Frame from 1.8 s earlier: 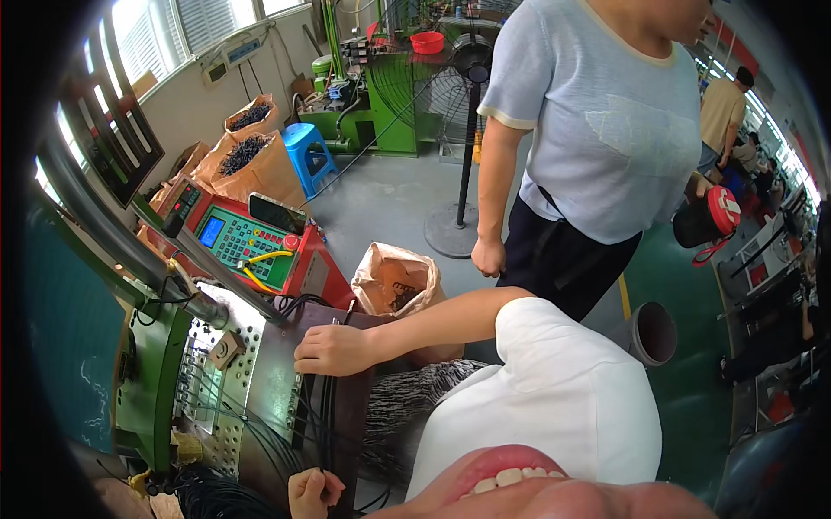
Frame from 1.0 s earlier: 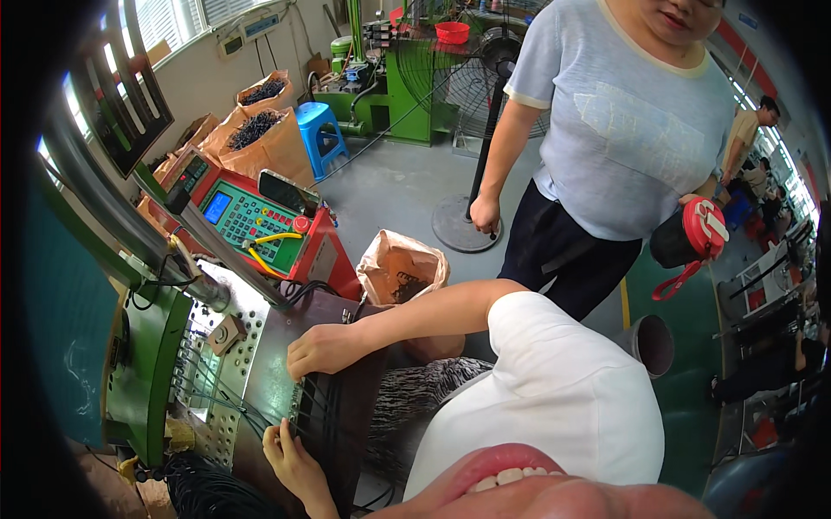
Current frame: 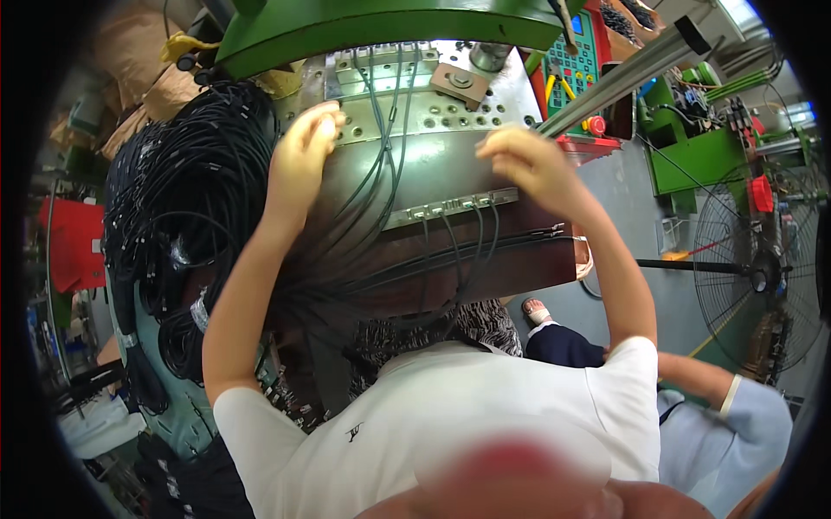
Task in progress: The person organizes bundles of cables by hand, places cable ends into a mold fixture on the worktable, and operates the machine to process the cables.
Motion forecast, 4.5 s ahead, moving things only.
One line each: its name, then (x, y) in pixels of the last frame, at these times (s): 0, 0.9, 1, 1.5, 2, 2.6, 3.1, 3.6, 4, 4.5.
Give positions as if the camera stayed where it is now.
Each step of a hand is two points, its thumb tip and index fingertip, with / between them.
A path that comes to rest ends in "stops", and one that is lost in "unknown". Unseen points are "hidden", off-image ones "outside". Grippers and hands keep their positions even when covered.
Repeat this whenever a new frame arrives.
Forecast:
metal fixture bar: (383, 58) (398, 77) (413, 103) (394, 153) stops
metal fixture bar: (452, 208) (452, 208) (452, 208) (452, 208) (376, 108) (360, 57) hidden hidden hidden hidden
set of four black cables: (386, 156) (356, 154) (216, 194) hidden hidden hidden hidden hidden hidden hidden
set of four black cables: (465, 270) (465, 270) (465, 270) (465, 270) (417, 197) (378, 155) (392, 165) (388, 157) stops
black plastic molding runner: hidden (405, 84) (419, 106) (401, 159) stops
left hand: (333, 114)/(338, 108) (360, 150)/(354, 184) (183, 182)/(190, 222) (267, 228)/(268, 216) (441, 188)/(462, 215) (356, 61)/(352, 47) (357, 67)/(360, 68) (345, 370)/(364, 350) (359, 323)/(357, 309) (364, 325)/(363, 300)
right hand: (495, 159)/(484, 151) (453, 85)/(470, 90) (464, 98)/(476, 106) (469, 196)/(461, 176) (406, 112)/(391, 99) (408, 53)/(399, 46) (424, 66)/(436, 47) (602, 189)/(596, 176) (419, 48)/(426, 38) (414, 37)/(422, 25)

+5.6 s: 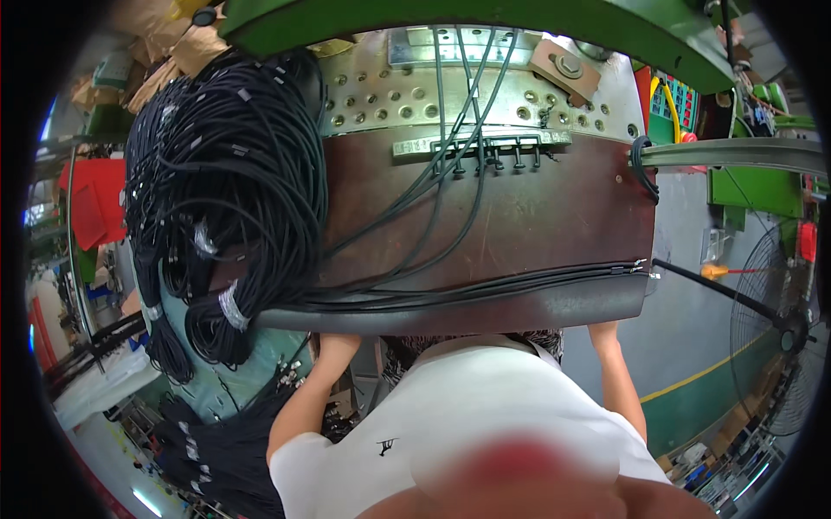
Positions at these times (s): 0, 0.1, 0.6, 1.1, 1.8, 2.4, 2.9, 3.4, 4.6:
metal fixture bar: (480, 143) (480, 143) (480, 143) (480, 143) (486, 159) (501, 158) (496, 153) stops
black plastic molding runner: (488, 153) (488, 153) (488, 153) (488, 153) (592, 177) (666, 203) hidden hidden hidden
small bunch of loose black cables: (480, 285) (480, 285) (480, 285) (480, 285) (480, 285) (480, 285) (514, 251) (500, 219) (468, 137)
left hand: (355, 315)/(354, 302) (358, 310)/(356, 296) (381, 281)/(368, 264) (491, 347)/(490, 338) (435, 183)/(420, 150) (444, 187)/(427, 147) (453, 282)/(453, 267) (407, 323)/(401, 306) (201, 474)/(200, 486)
right hand: (583, 297)/(585, 291) (587, 295)/(589, 286) (597, 257)/(601, 245) (628, 193)/(640, 157) (523, 162)/(527, 151) (684, 225)/(681, 208) (593, 293)/(593, 284) (618, 236)/(618, 224) (515, 191)/(519, 166)

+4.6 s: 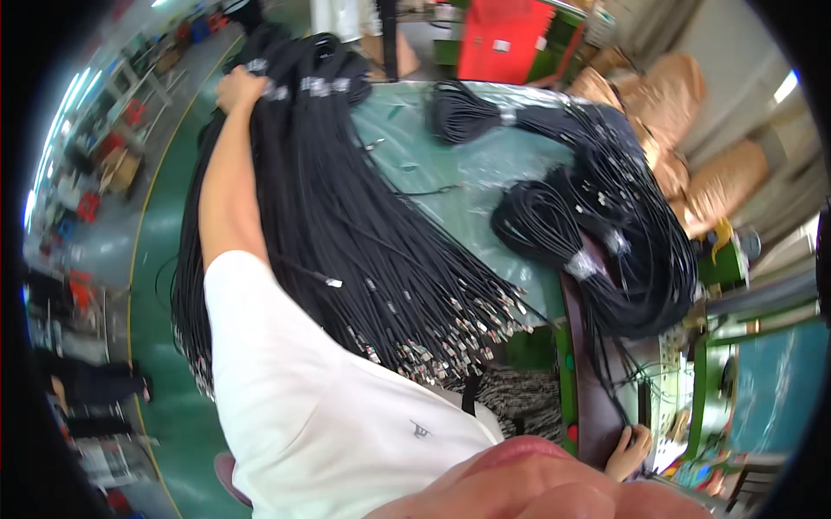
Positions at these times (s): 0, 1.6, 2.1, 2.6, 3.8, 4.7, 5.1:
small bunch of loose black cables: (610, 389) (625, 404) stops
large taped bundle of black cables: (205, 221) hidden hidden hidden (581, 315) (582, 323) (569, 333)
right hand: (628, 428)/(638, 425) (655, 396)/(665, 382) unknown

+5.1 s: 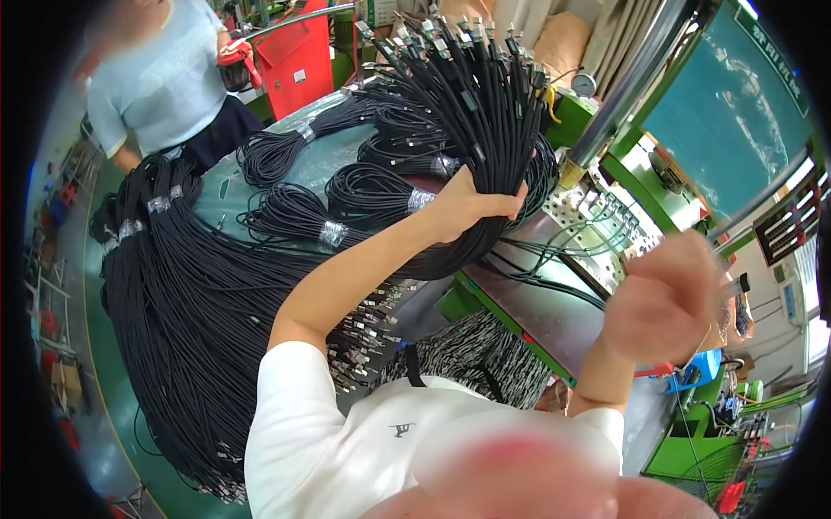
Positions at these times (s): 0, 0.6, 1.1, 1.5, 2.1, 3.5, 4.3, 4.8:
large taped bundle of black cables: (441, 259) (446, 266) (448, 262) (444, 264) (456, 275) (465, 283) (439, 273) (454, 289)
left hand: (517, 209)/(525, 174) (520, 223)/(523, 206) (531, 238)/(537, 212) (545, 268)/(559, 226) (543, 276)/(565, 234) (528, 292)/(538, 268) (517, 306)/(523, 291) (520, 345)/(537, 330)
right hand: (648, 262)/(674, 206) (572, 222)/(551, 186) (690, 287)/(736, 287) (652, 238)/(691, 209) (730, 267)/(747, 296) (508, 217)/(554, 172) (678, 266)/(655, 223) (517, 350)/(553, 302)

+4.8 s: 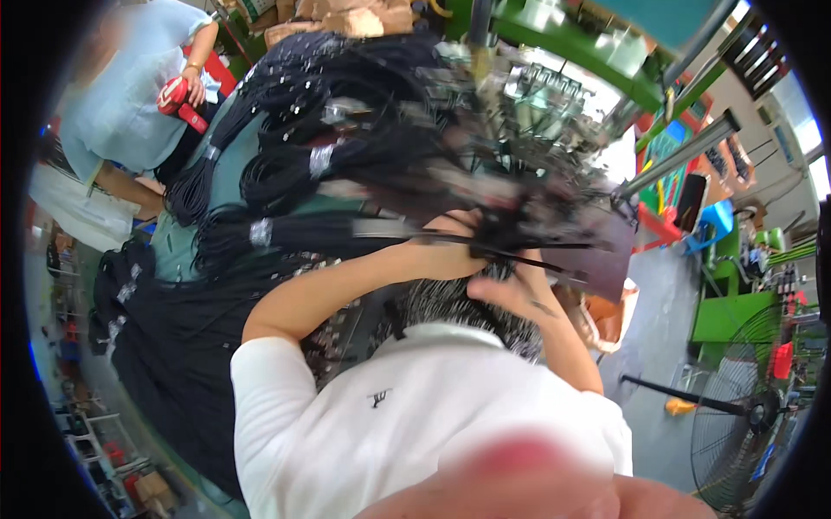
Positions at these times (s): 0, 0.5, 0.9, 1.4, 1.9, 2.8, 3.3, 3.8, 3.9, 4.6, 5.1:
small bunch of loose black cables: (523, 182) (523, 182) (523, 182) (523, 182) (523, 182) (523, 182) (533, 176) (541, 180) (540, 176) hidden hidden
large taped bundle of black cables: (383, 234) (387, 244) (391, 237) (387, 244) (455, 233) (457, 209) (492, 208) (501, 213) (503, 212) (489, 207) (424, 177)
left hand: (484, 263)/(498, 240) (208, 142)/(188, 118) (259, 252)/(269, 213) (238, 238)/(255, 211) (330, 179)/(352, 157) (304, 138)/(325, 114) (517, 173)/(513, 160) (514, 171)/(511, 166) (514, 171)/(513, 162) outside (451, 92)/(464, 111)
right hand: (473, 274)/(496, 205) (513, 255)/(528, 207) (521, 254)/(531, 208) (531, 250)/(533, 215) (642, 283)/(628, 255) (616, 245)/(607, 236) (627, 275)/(609, 268) (639, 276)/(625, 268) (638, 275)/(625, 268) (635, 278)/(623, 272) (652, 266)/(638, 269)

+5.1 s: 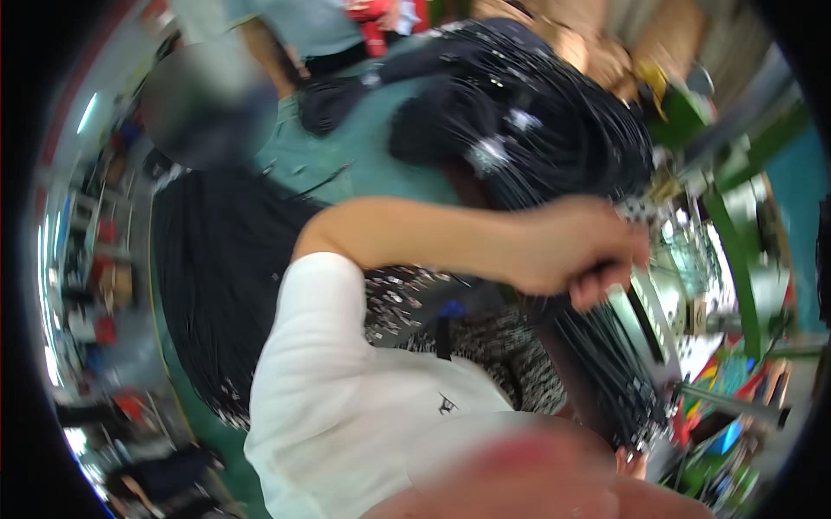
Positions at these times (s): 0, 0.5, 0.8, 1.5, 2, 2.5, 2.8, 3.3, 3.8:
metal fixture bar: (645, 322) (645, 322) (645, 322) (645, 322) (645, 322) (630, 319) (631, 321) (633, 322) (630, 316)
small bunch of loose black cables: hidden hidden (617, 349) (601, 324) (589, 300) (587, 309) (589, 310) (590, 311) (581, 313)
left hand: (641, 248)/(637, 272) (584, 392)/(569, 393) (586, 383)/(575, 386) (616, 359)/(591, 369) (599, 312)/(594, 335) (599, 317)/(593, 341) (599, 321)/(592, 343) (599, 321)/(591, 343) (591, 328)/(584, 347)
right hand: (648, 451)/(637, 443) (683, 397)/(686, 350) (673, 377)/(673, 339) (627, 331)/(614, 307) (639, 331)/(659, 310) (630, 324)/(643, 315) (628, 326)/(641, 318) (624, 326)/(636, 317) (620, 323)/(633, 313)

